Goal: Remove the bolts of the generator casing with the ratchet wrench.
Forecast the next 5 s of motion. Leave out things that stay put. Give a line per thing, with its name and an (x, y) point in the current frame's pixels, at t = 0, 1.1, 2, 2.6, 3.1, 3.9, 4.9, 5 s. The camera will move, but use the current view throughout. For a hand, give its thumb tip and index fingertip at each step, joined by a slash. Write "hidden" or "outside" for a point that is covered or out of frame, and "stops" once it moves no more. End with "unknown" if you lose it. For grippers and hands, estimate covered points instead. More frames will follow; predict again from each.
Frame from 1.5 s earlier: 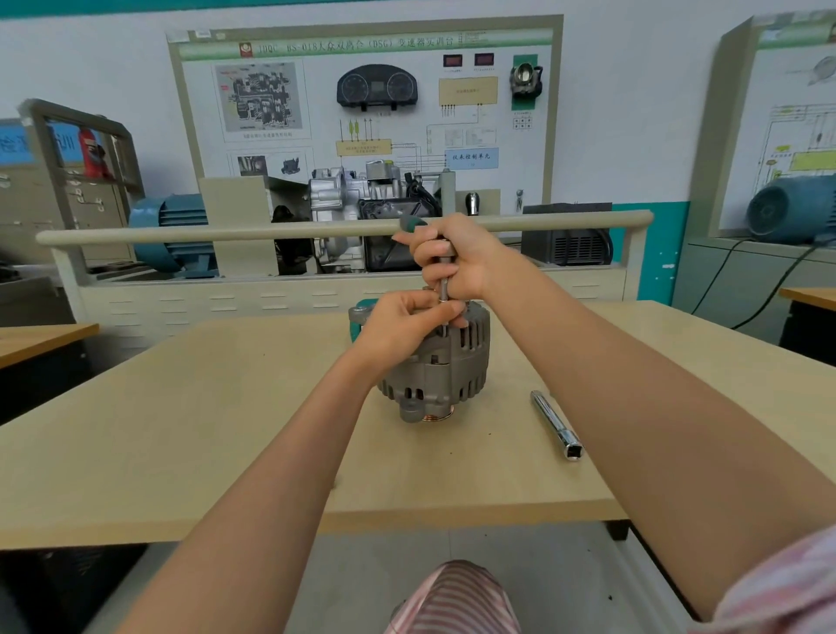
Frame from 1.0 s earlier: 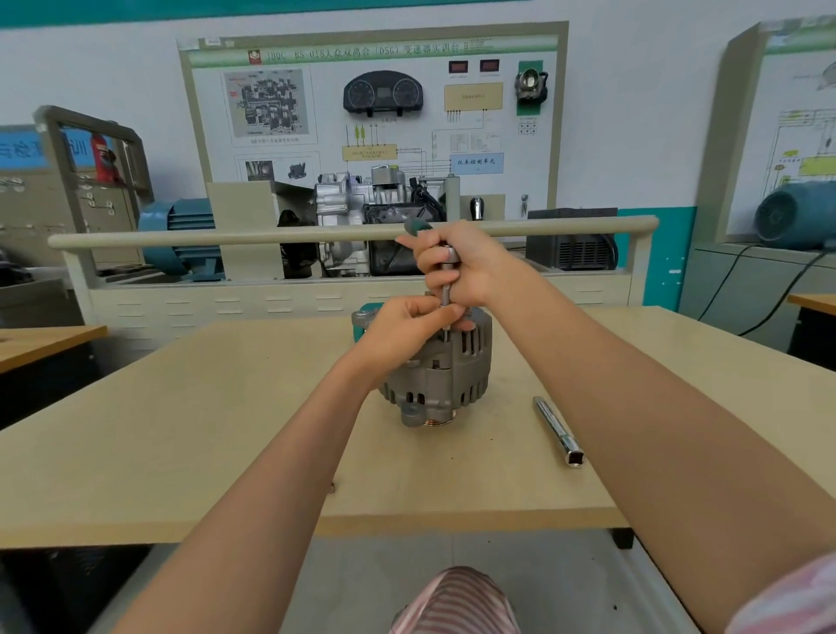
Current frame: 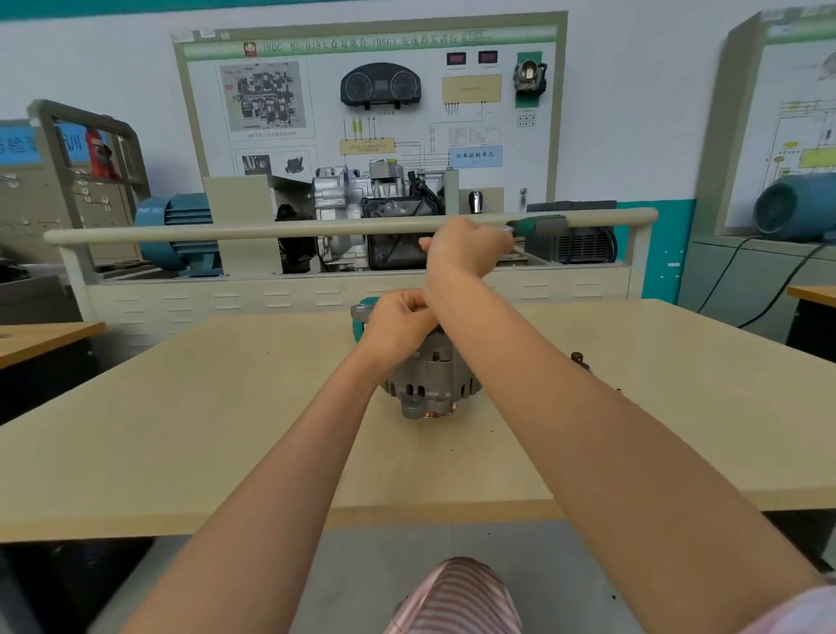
ratchet wrench with green handle and socket extension: (473, 235) (448, 243) (458, 243) (459, 242) (459, 235) (481, 242) (443, 243) (480, 236)
left hand: (435, 315)/(449, 337) (458, 303)/(469, 313) (457, 304)/(467, 309) (456, 308)/(465, 318) (449, 309)/(463, 326) (454, 306)/(467, 315) (461, 306)/(468, 316) (446, 309)/(457, 320)
right hand: (467, 232)/(474, 225) (445, 235)/(430, 228) (464, 237)/(458, 225) (468, 234)/(469, 231) (447, 227)/(441, 219) (468, 236)/(473, 232) (437, 240)/(426, 232) (464, 233)/(467, 227)

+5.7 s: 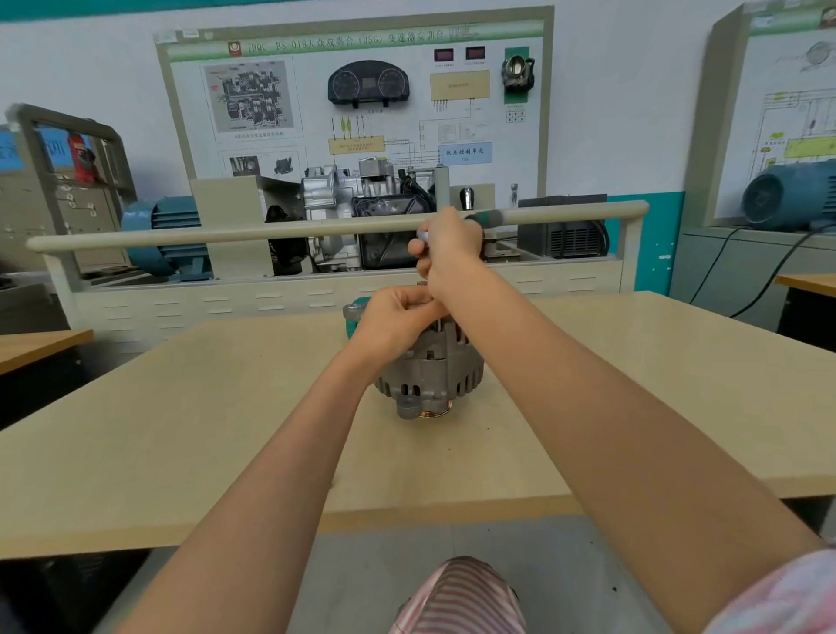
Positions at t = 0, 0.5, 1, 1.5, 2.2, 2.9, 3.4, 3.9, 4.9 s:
ratchet wrench with green handle and socket extension: (441, 233) (472, 234) (466, 233) (440, 238) (471, 230) (429, 237) (463, 226) (461, 226) (424, 237)
right hand: (438, 235)/(430, 222) (454, 232)/(466, 221) (451, 234)/(455, 216) (438, 232)/(420, 222) (455, 232)/(458, 220) (429, 230)/(415, 226) (448, 232)/(465, 211) (448, 234)/(440, 220) (391, 234)/(379, 232)

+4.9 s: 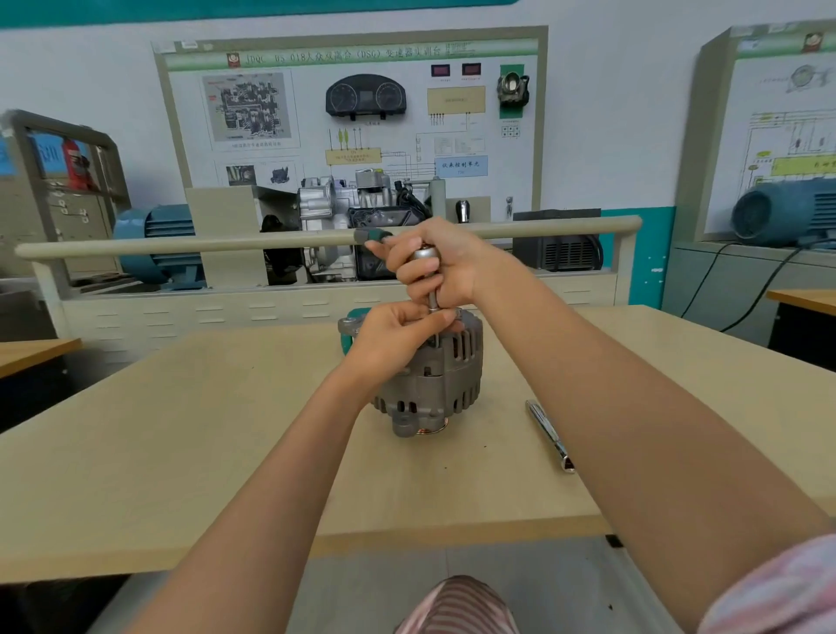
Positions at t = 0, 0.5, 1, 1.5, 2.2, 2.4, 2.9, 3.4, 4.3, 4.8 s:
ratchet wrench with green handle and socket extension: (422, 252) (434, 251) (457, 243) (471, 245) (472, 246) (433, 252) (461, 243) (435, 252) (441, 247) (484, 243)
left hand: (452, 313)/(460, 322) (456, 312)/(462, 319) (440, 318)/(450, 325) (438, 316)/(453, 329) (442, 318)/(457, 324) (452, 311)/(460, 321) (444, 313)/(459, 330) (451, 314)/(463, 324) (448, 310)/(459, 318) (433, 323)/(450, 342)
right hand: (389, 249)/(376, 247) (419, 247)/(411, 239) (446, 243)/(439, 235) (456, 245)/(454, 237) (461, 245)/(451, 238) (431, 246)/(419, 243) (446, 245)/(430, 237) (414, 243)/(408, 241) (440, 245)/(417, 239) (463, 243)/(462, 236)

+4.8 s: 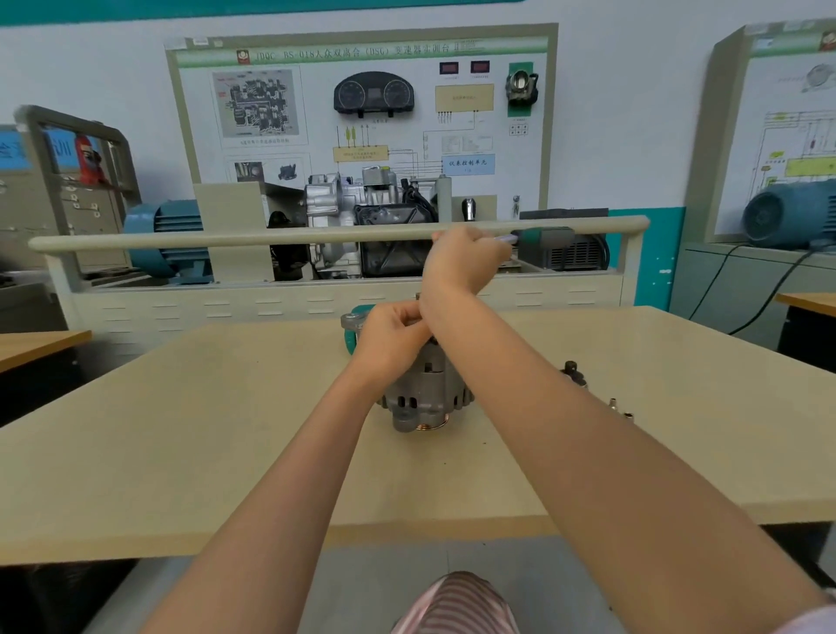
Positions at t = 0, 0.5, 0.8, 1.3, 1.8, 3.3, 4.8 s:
ratchet wrench with green handle and socket extension: (486, 241) (437, 246) (431, 248) (451, 239) (461, 237) (432, 243) (441, 241)
left hand: (434, 320)/(450, 339) (449, 309)/(459, 316) (451, 307)/(459, 316) (444, 310)/(454, 319) (441, 312)/(455, 316) (440, 313)/(452, 318) (434, 314)/(450, 326)
right hand: (466, 241)/(465, 234) (437, 242)/(426, 231) (424, 240)/(408, 236) (440, 237)/(435, 231) (456, 239)/(452, 235) (408, 230)/(414, 260) (426, 225)/(417, 257)

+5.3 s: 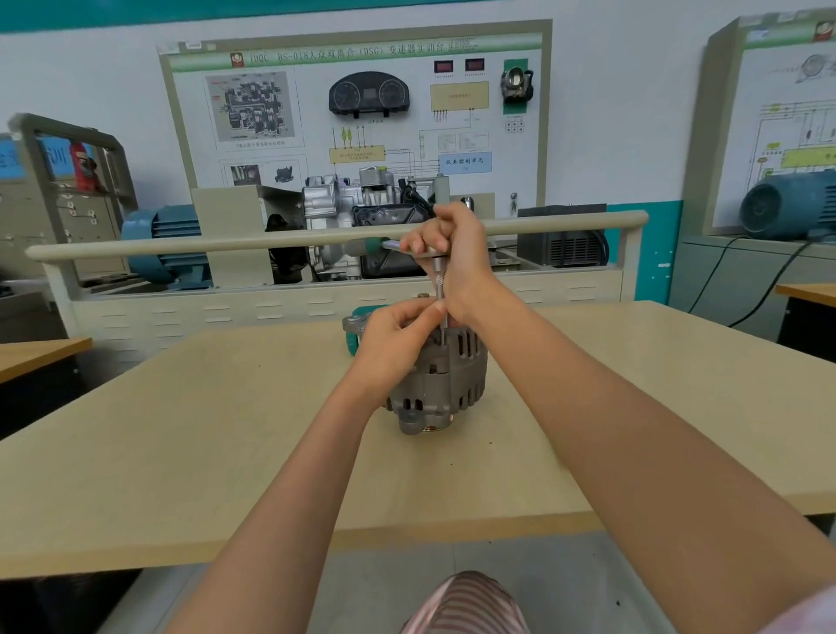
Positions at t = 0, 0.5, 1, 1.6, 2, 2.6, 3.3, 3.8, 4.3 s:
ratchet wrench with green handle and socket extension: (426, 252) (458, 243) (429, 250) (421, 250) (444, 248) (463, 240) (441, 250) (436, 248) (464, 249)
left hand: (445, 301)/(467, 310) (428, 322)/(441, 332) (433, 324)/(444, 329) (452, 313)/(465, 311) (429, 329)/(437, 337) (422, 329)/(430, 338) (438, 321)/(452, 331) (449, 310)/(466, 314) (426, 328)/(438, 340)
right hand: (428, 210)/(433, 245) (415, 236)/(415, 260) (414, 231)/(407, 260) (437, 210)/(432, 243) (415, 239)/(418, 255) (413, 249)/(419, 258) (436, 213)/(406, 256) (442, 207)/(429, 246) (414, 229)/(423, 248)

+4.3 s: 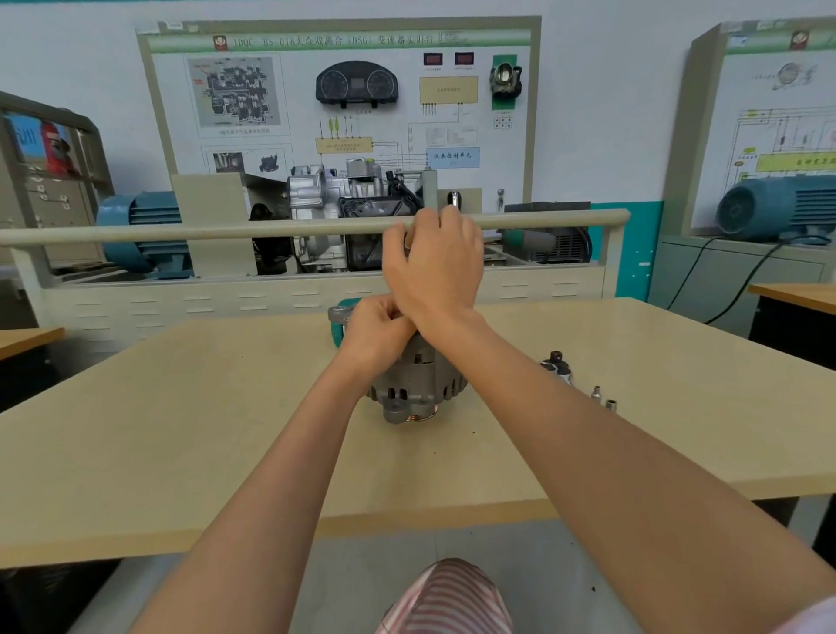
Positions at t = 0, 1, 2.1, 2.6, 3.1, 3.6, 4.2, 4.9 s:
ratchet wrench with green handle and socket extension: (451, 239) (415, 239) (455, 251) (431, 245) (466, 280) (449, 255) (422, 245) (416, 239)
left hand: (412, 318)/(424, 329) (437, 302)/(452, 305) (435, 297)/(451, 291) (431, 306)/(446, 310) (437, 295)/(455, 303) (430, 293)/(450, 289) (430, 299)/(446, 294) (435, 299)/(452, 299)
right hand: (402, 218)/(410, 238) (427, 197)/(429, 231) (452, 211)/(452, 241) (412, 210)/(407, 250) (471, 245)/(466, 261) (452, 219)/(454, 241) (415, 211)/(414, 243) (426, 200)/(428, 223)

